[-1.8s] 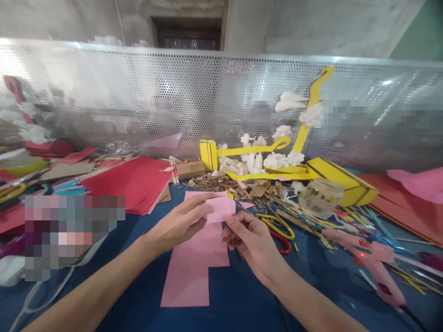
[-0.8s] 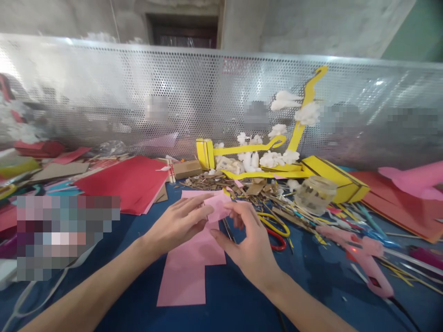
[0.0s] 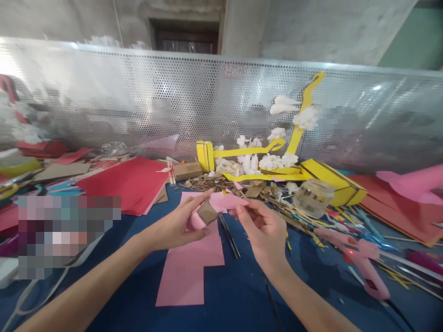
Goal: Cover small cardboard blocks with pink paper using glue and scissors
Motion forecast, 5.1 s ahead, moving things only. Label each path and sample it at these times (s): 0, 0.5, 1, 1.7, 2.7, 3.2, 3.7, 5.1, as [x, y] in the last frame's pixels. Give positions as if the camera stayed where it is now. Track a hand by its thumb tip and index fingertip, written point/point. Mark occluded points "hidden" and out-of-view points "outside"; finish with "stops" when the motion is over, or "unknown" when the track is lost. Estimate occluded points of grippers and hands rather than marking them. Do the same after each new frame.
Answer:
hexagonal cardboard block with pink ends: [204, 217] [206, 211] [203, 210] [203, 210] [204, 203] [197, 201] [191, 210] [211, 213]
small pink paper piece: [228, 202] [208, 230] [212, 227] [212, 228] [220, 215] [234, 258] [241, 262] [241, 262]
pink hot glue gun: [359, 255] [359, 255] [359, 255] [359, 255] [359, 255] [359, 255] hidden [258, 213]
left hand: [206, 231]/[213, 190] [208, 236]/[204, 190] [203, 231]/[207, 205] [203, 228]/[211, 214] [198, 219]/[209, 204] [202, 212]/[192, 178] [198, 215]/[199, 185] [197, 221]/[209, 202]
right hand: [236, 205]/[235, 205] [223, 239]/[210, 231] [230, 231]/[213, 225] [230, 230]/[215, 228] [223, 227]/[215, 221] [249, 257]/[241, 259] unknown

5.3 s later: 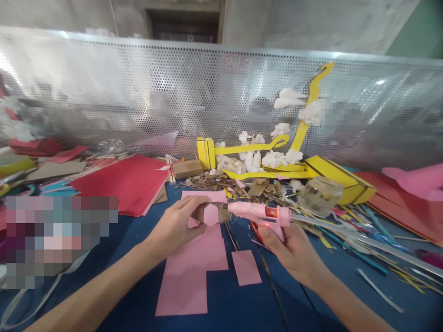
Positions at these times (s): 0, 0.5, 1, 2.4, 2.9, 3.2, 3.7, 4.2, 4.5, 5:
hexagonal cardboard block with pink ends: [214, 215] [213, 214] [214, 217] [212, 214] [213, 214] [212, 213] [212, 209] [210, 207] stops
left hand: [197, 223]/[211, 204] [195, 222]/[211, 204] [196, 221]/[212, 205] [194, 221]/[209, 205] [195, 221]/[209, 205] [196, 219]/[207, 204] [194, 218]/[206, 201] [193, 217]/[204, 199] stops
right hand: [257, 226]/[253, 235] [258, 225]/[249, 227] [257, 227]/[258, 244] [257, 225]/[251, 230] [258, 224]/[258, 237] [260, 223]/[264, 240] [260, 222]/[266, 240] [261, 224]/[273, 247] [260, 223]/[270, 245] [258, 227]/[263, 245]

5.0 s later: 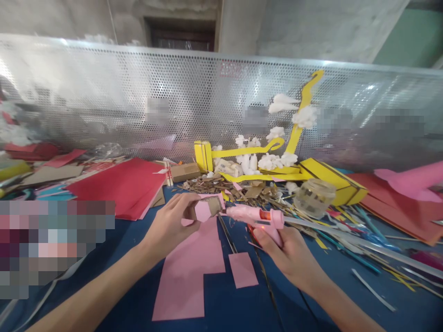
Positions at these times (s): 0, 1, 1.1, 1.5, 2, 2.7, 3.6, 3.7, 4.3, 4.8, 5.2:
hexagonal cardboard block with pink ends: [206, 209] [208, 213] [208, 213] [208, 212] [209, 217] [209, 216] [208, 213] [207, 212] [207, 213] [204, 207] [183, 199]
pink hot glue gun: [262, 219] [260, 222] [260, 222] [259, 222] [260, 219] [261, 220] [262, 220] [261, 220] [263, 219] [267, 216] [321, 219]
left hand: [192, 218]/[201, 201] [192, 221]/[204, 205] [191, 222]/[204, 205] [191, 222]/[204, 205] [191, 223]/[205, 207] [192, 223]/[205, 207] [192, 223]/[204, 205] [192, 222]/[203, 204] [192, 222]/[203, 204] [196, 217]/[198, 199] [192, 202]/[184, 184]
right hand: [253, 229]/[259, 247] [253, 230]/[255, 245] [253, 231]/[258, 248] [252, 232]/[258, 249] [253, 229]/[263, 250] [255, 229]/[263, 249] [255, 229]/[265, 248] [255, 229]/[270, 251] [256, 228]/[258, 244] [259, 226]/[260, 243] [319, 228]/[317, 241]

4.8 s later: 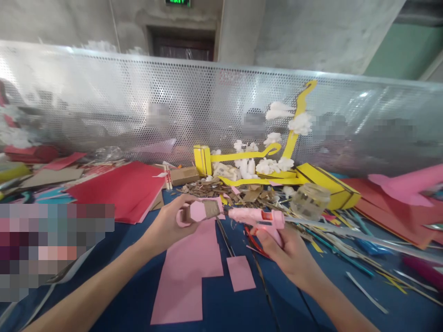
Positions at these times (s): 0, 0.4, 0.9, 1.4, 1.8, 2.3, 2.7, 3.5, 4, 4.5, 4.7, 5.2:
hexagonal cardboard block with pink ends: [203, 210] [182, 203] [187, 207] [186, 208] [196, 202] [205, 213] [205, 219] [205, 223] [203, 219] [202, 217] [202, 214] [199, 208]
small pink paper piece: [241, 273] [241, 273] [241, 273] [241, 273] [240, 272] [234, 251] [224, 216] [223, 219] [222, 219] [221, 217] [218, 211] [214, 206]
pink hot glue gun: [263, 219] [315, 222] [347, 248] [353, 256] stops
left hand: [195, 221]/[197, 203] [192, 206]/[184, 188] [197, 211]/[188, 193] [197, 213]/[189, 193] [200, 218]/[194, 197] [201, 225]/[202, 205] [202, 228]/[207, 213] [202, 230]/[208, 219] [199, 227]/[210, 224] [198, 224]/[209, 222] [199, 222]/[207, 211] [197, 218]/[201, 199]
right hand: [256, 229]/[258, 246] [313, 231]/[312, 245] [343, 257]/[346, 265] [350, 302]/[346, 296] [248, 277]/[240, 255] [237, 238]/[226, 230] [227, 211]/[239, 218] [226, 211]/[238, 222] [225, 211]/[237, 222] [230, 206]/[232, 214] [227, 223]/[218, 199] [215, 237]/[215, 197]

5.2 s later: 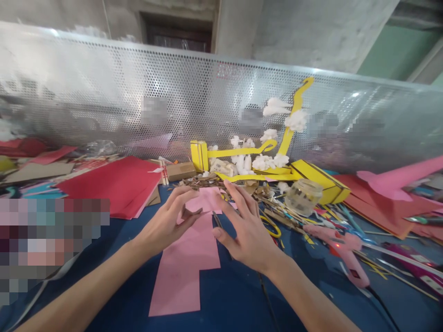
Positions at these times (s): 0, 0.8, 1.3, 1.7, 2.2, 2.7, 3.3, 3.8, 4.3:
left hand: [195, 213]/[199, 193] [196, 217]/[201, 196] [197, 216]/[199, 195] [196, 212]/[195, 191] [196, 211]/[195, 192] [196, 212]/[197, 193] [195, 214]/[204, 209] [193, 213]/[199, 196] [193, 214]/[199, 195]
right hand: [213, 230]/[214, 191] [209, 233]/[216, 189] [206, 237]/[219, 189] [208, 238]/[222, 189] [205, 242]/[216, 192] [209, 233]/[221, 187] [209, 233]/[220, 188] [205, 241]/[204, 198] [209, 232]/[210, 194]

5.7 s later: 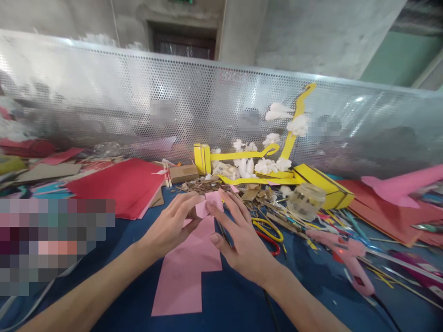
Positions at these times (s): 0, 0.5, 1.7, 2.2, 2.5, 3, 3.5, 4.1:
hexagonal cardboard block with pink ends: [202, 208] [201, 206] [201, 206] [196, 215] [197, 217] [186, 204] [191, 213] [201, 230]
small pink paper piece: [214, 202] [215, 202] [215, 202] [207, 213] [209, 215] [193, 203] [203, 212] [216, 229]
left hand: [196, 217]/[203, 199] [196, 214]/[203, 197] [197, 215]/[206, 201] [198, 202]/[192, 185] [201, 205]/[192, 187] [188, 190]/[185, 192] [200, 204]/[198, 195] [216, 223]/[209, 204]
right hand: [210, 236]/[206, 206] [230, 212]/[228, 215] [233, 205]/[229, 214] [220, 213]/[217, 205] [212, 220]/[212, 208] [228, 207]/[224, 217] [226, 208]/[221, 205] [218, 212]/[217, 217]

